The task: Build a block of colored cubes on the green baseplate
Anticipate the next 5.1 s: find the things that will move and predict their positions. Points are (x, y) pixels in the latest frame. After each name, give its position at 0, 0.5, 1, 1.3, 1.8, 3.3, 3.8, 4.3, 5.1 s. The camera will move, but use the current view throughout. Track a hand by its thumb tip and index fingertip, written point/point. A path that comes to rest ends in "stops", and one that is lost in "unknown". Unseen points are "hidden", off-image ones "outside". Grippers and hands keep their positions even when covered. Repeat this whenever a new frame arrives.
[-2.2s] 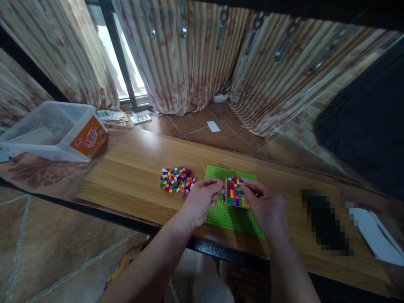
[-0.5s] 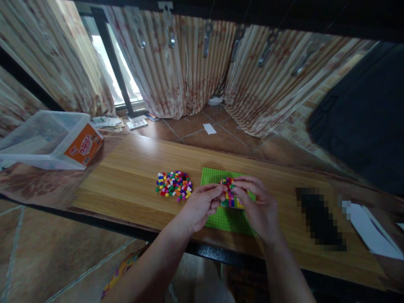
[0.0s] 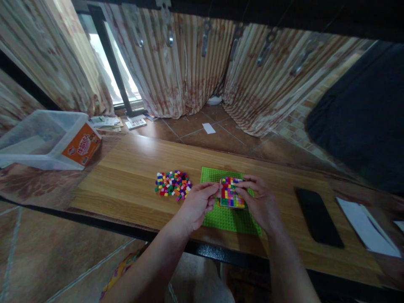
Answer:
small green cube: hidden hidden hidden (207, 201) (211, 202) (205, 197) (205, 196) (207, 198) (235, 190)
left hand: (222, 186)/(222, 189) (222, 185)/(221, 188) (219, 184)/(222, 188) (208, 175)/(219, 180) (203, 170)/(223, 178) (203, 171)/(217, 175) (204, 171)/(217, 175) (199, 169)/(219, 174) (201, 168)/(217, 173)
right hand: (237, 187)/(235, 187) (234, 186)/(236, 180) (232, 186)/(236, 182) (246, 179)/(247, 178) (219, 195)/(213, 191) (238, 186)/(237, 186) (236, 186)/(237, 182) (234, 189)/(231, 189) (236, 192)/(233, 189)

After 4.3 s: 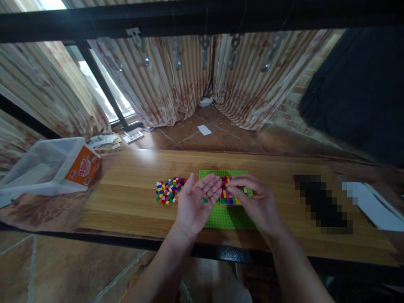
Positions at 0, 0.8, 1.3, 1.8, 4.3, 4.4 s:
small green cube: (205, 200) (231, 189) (239, 184) (237, 185) hidden hidden
left hand: (194, 174)/(213, 176) (195, 173)/(211, 175) (202, 179)/(211, 182) (205, 182)/(213, 184) (141, 178)/(148, 179) (147, 179)/(154, 180)
right hand: (229, 188)/(227, 188) (233, 191)/(230, 188) (241, 185)/(238, 185) (238, 184)/(237, 184) (177, 249)/(178, 225) (176, 230)/(180, 204)

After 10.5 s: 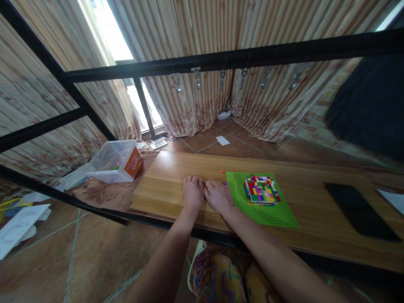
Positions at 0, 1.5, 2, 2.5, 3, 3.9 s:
pile of loose colored cubes: hidden (205, 189) (187, 187) stops
handful of colored cubes: hidden hidden (220, 178) (206, 191) (184, 191) (198, 188)
left hand: (200, 180)/(202, 184) (201, 180)/(204, 184) (189, 173)/(196, 172) (200, 178)/(204, 174) (179, 180)/(179, 180) (193, 178)/(194, 176)
right hand: (205, 188)/(207, 190) (209, 173)/(211, 182) (220, 160)/(220, 173) (221, 158)/(205, 170) (221, 171)/(219, 172) (201, 173)/(197, 174)

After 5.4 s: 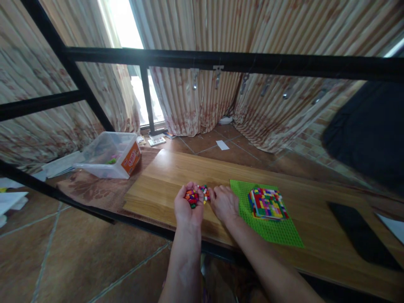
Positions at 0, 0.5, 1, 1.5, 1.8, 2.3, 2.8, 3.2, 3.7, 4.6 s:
handful of colored cubes: (192, 198) (199, 198) (202, 199) (207, 201) (219, 200) (225, 204) (244, 204) (251, 207) (245, 204) (244, 205)
small yellow cube: hidden hidden hidden hidden hidden (231, 212) (252, 215) (288, 209) (278, 194) (274, 191)
left hand: (188, 187)/(189, 185) (195, 187)/(198, 186) (198, 187)/(201, 186) (204, 188)/(207, 188) (214, 187)/(220, 187) (218, 188)/(223, 186) (233, 188)/(244, 186) (243, 192)/(251, 190) (239, 191)/(246, 190) (240, 191)/(247, 191)

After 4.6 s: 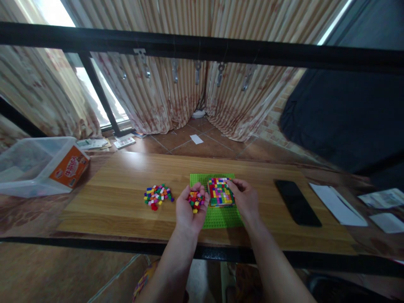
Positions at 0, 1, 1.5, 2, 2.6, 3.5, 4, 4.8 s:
small yellow cube: hidden hidden (209, 197) (232, 186) (232, 183) hidden hidden hidden
left hand: (192, 187)/(197, 186) (197, 186)/(204, 186) (196, 188)/(203, 186) (193, 188)/(198, 186) (192, 188)/(197, 186) (195, 188)/(201, 186) (195, 186)/(202, 185) (201, 189)/(206, 186)
right hand: (228, 182)/(230, 181) (204, 211)/(200, 205) (213, 200)/(208, 197) (234, 187)/(230, 186) (234, 183)/(232, 182) (229, 181)/(231, 180) (198, 215)/(193, 208) (202, 205)/(197, 203)

